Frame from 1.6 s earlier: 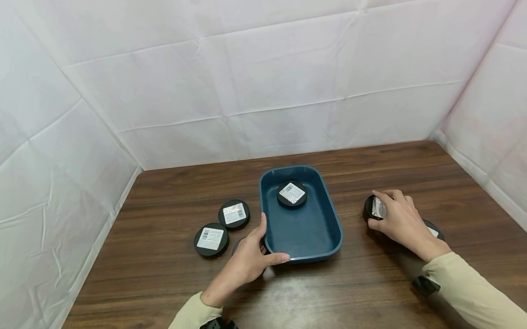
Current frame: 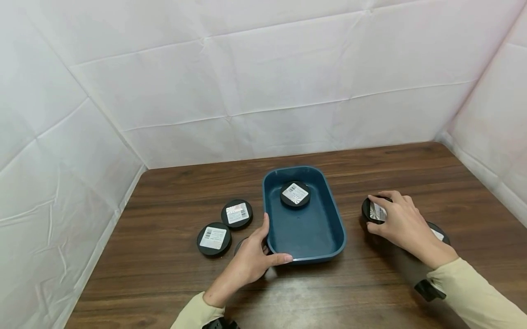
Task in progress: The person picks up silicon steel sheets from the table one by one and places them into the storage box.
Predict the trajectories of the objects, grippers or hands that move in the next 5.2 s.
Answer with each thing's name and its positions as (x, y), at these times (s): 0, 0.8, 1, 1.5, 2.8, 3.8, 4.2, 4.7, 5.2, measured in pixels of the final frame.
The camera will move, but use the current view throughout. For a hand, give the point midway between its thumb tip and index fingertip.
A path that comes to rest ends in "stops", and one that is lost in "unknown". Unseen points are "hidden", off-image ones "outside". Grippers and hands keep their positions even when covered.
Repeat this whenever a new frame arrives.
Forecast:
black round disc with white label: (377, 210) (376, 208) (376, 208) (375, 207) (370, 209) (361, 210) (357, 210) (352, 211) (343, 214)
right hand: (366, 207) (366, 205) (365, 205) (364, 205) (360, 206) (352, 207) (347, 207) (342, 208) (333, 212)

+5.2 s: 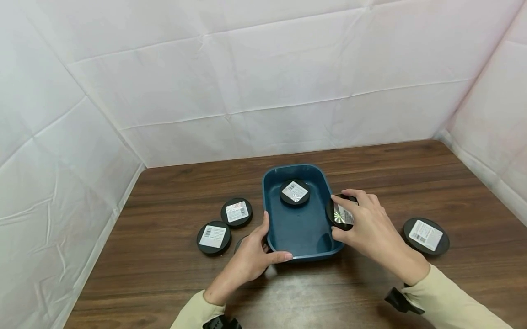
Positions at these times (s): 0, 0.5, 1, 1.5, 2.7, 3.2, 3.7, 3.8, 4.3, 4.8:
black round disc with white label: (343, 212) (334, 212) (327, 210) (322, 208) (311, 214) (307, 217) (303, 219) (303, 218) stops
right hand: (333, 210) (326, 210) (320, 207) (315, 206) (305, 211) (300, 215) (296, 217) stops

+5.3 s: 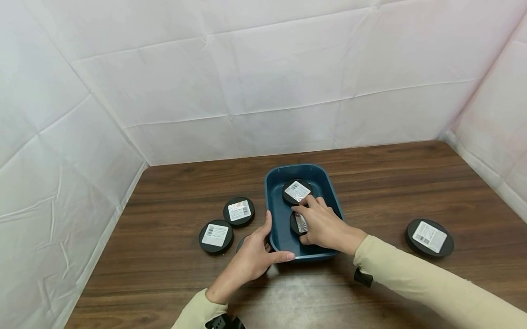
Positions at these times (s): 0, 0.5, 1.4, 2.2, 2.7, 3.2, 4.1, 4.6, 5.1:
right hand: (297, 221) (297, 221) (297, 223) (296, 224) (297, 217) (296, 212) (307, 208) (313, 205) (319, 201)

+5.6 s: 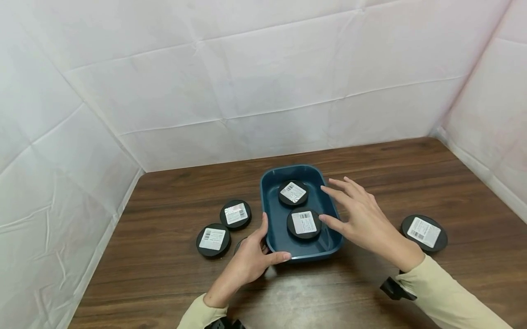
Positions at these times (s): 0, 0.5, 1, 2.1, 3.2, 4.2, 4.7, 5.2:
right hand: (321, 201) (328, 203) (337, 202) (347, 205) (363, 211) (376, 215) (384, 217) (391, 218)

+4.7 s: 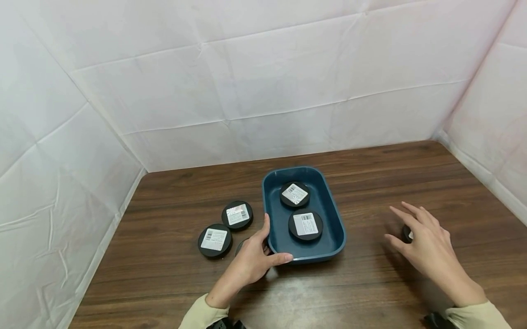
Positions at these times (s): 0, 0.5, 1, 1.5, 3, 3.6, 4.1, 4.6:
black round disc with white label: (425, 236) (425, 236) (425, 236) (425, 236) (424, 236) (421, 234) (415, 231) (404, 228)
right hand: (386, 219) (393, 221) (399, 222) (402, 222) (407, 227) (403, 225) (398, 222) (388, 222)

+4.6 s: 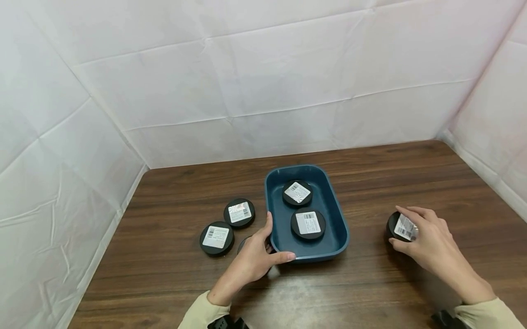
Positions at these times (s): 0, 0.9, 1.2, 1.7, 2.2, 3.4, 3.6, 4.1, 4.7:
black round disc with white label: (408, 228) (386, 226) (380, 223) (371, 221) (358, 217) (336, 207) (334, 207) (330, 208) (324, 207)
right hand: (391, 222) (370, 220) (365, 217) (358, 215) (346, 213) (325, 204) (324, 205) (320, 206) (314, 207)

